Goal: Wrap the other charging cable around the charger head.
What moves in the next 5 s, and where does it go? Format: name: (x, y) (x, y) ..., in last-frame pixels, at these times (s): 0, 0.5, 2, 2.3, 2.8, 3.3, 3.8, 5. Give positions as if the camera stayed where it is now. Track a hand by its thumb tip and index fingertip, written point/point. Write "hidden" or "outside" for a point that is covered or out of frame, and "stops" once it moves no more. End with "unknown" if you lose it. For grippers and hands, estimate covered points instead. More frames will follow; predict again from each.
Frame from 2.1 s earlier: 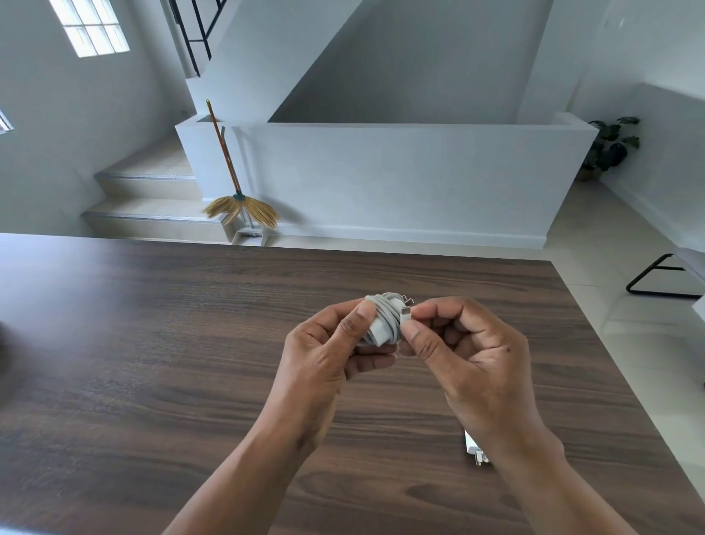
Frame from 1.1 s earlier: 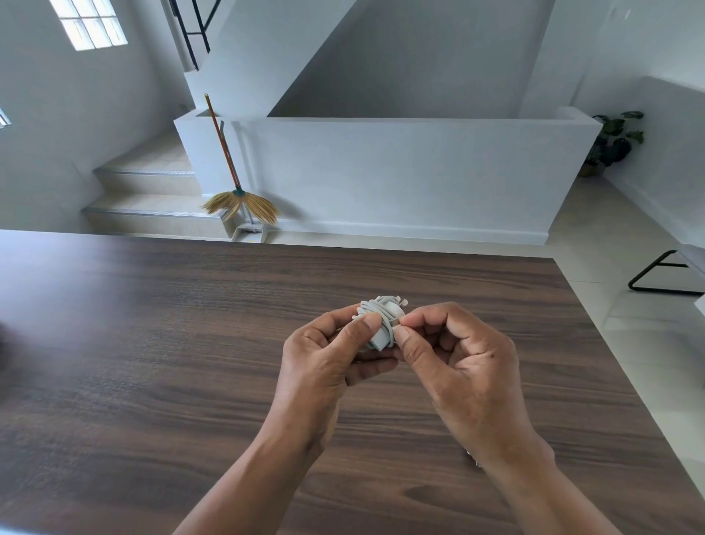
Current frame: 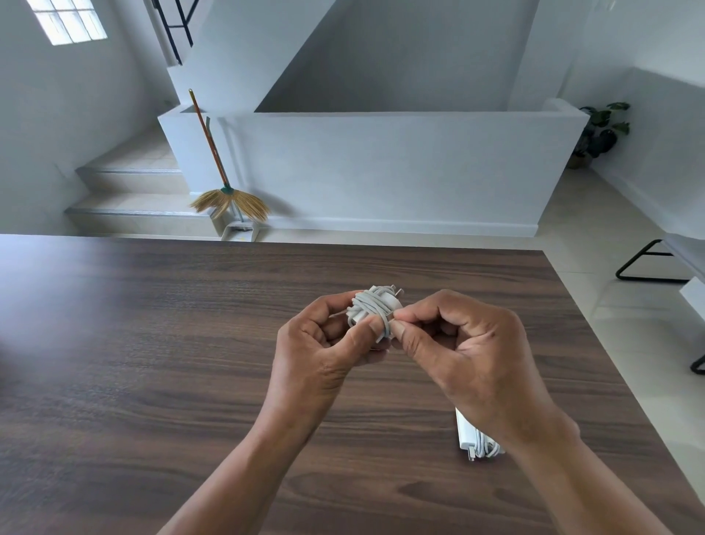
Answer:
small white charger with wrapped cable: (374, 310) (373, 310) (375, 316) (376, 316) (370, 318) (374, 321) (372, 323) (385, 329)
left hand: (375, 327)/(369, 304) (376, 330)/(369, 307) (377, 327)/(371, 320) (380, 332)/(371, 321) (377, 331)/(366, 319) (383, 335)/(370, 322) (382, 334)/(368, 321) (382, 328)/(382, 329)
right hand: (396, 330)/(397, 325) (396, 326)/(397, 322) (389, 336)/(397, 327) (396, 331)/(402, 327) (393, 330)/(395, 325) (401, 330)/(403, 330) (396, 331)/(402, 334) (410, 340)/(408, 316)

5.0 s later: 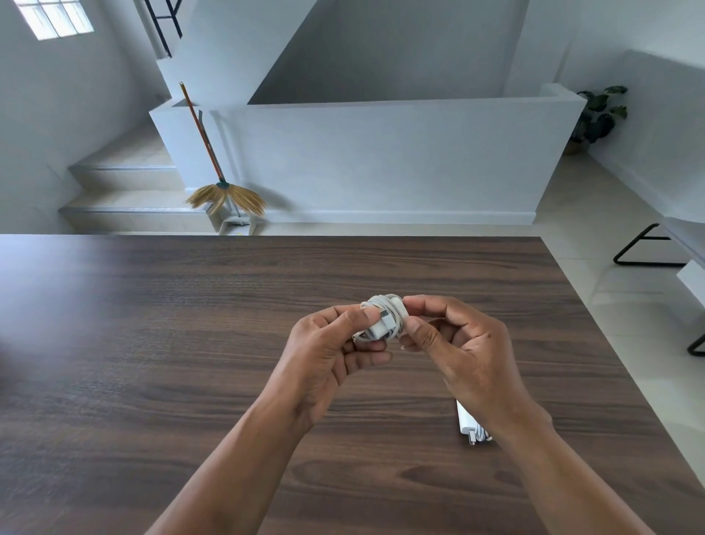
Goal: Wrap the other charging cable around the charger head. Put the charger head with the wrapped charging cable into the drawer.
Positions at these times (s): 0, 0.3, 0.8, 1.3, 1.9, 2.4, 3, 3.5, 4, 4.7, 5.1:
small white charger with wrapped cable: (383, 317) (399, 334) (399, 387) (410, 410) stops
white drawer with dark front and knob: hidden hidden hidden hidden hidden hidden (174, 525) (174, 525) (174, 525) (188, 512) outside
left hand: (381, 316)/(381, 317) (382, 332)/(385, 328) (386, 389)/(391, 374) (396, 402)/(398, 413) (383, 398)/(387, 402) (308, 452)/(314, 438) outside outside outside/(169, 526) (178, 520)/(185, 514) outside
right hand: (409, 326)/(406, 304) (419, 348)/(420, 324) (415, 387)/(420, 386) (425, 402)/(427, 411) (425, 418)/(433, 409) (380, 464)/(387, 428) outside outside outside/(200, 522) outside/(230, 510) outside

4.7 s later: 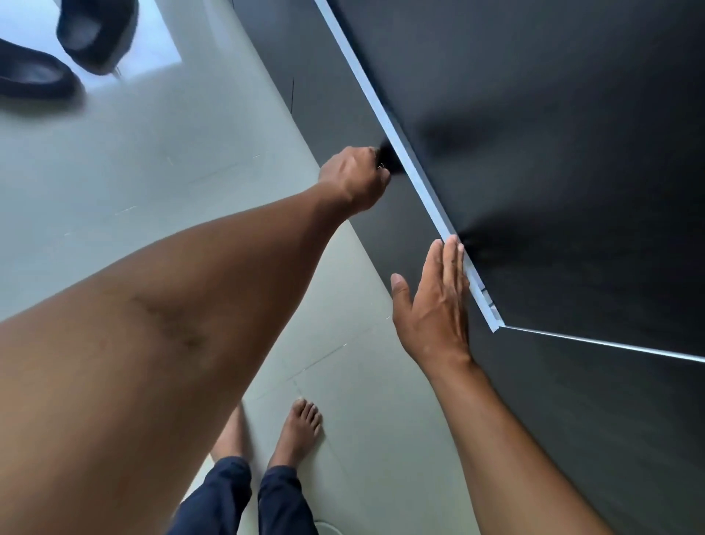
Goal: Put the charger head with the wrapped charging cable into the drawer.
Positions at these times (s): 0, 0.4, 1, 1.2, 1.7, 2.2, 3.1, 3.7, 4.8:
white drawer with dark front and knob: (386, 176) (345, 180) (304, 207) stops
left hand: (371, 170)/(370, 172) (325, 272)/(361, 219) (213, 366)/(271, 298) (214, 368)/(270, 300) (193, 479)/(267, 331) unknown
right hand: (402, 275)/(444, 242) (356, 321)/(394, 284) (261, 443)/(314, 376) (257, 448)/(312, 380) outside/(433, 457) unknown

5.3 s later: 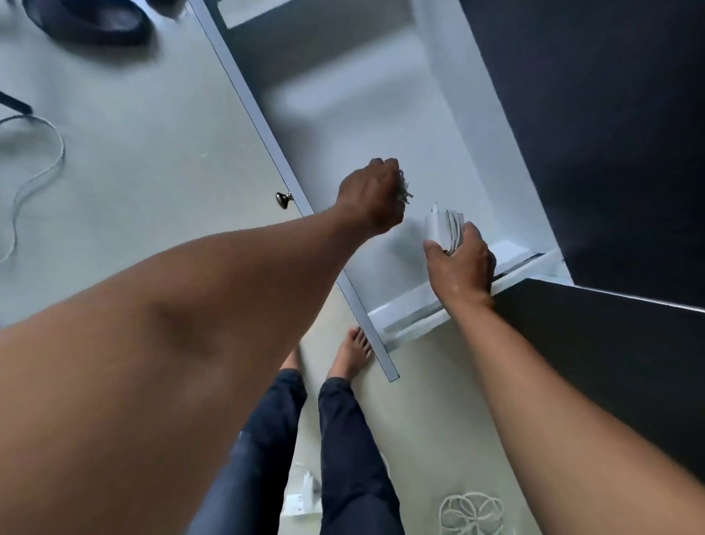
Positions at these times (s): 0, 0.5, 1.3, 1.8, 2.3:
large white charger with wrapped cable: (446, 228) (430, 229) (445, 231) (445, 231) hidden
white drawer with dark front and knob: (374, 154) (374, 154) (388, 153) (440, 127) (491, 118)
left hand: (400, 191)/(390, 183) (382, 196)/(374, 178) (350, 254)/(354, 241) (407, 205)/(389, 209) (490, 207)/(511, 196)
right hand: (432, 238)/(459, 230) (408, 240)/(442, 233) (387, 319)/(393, 310) (470, 333)/(463, 346) (517, 279)/(519, 267)

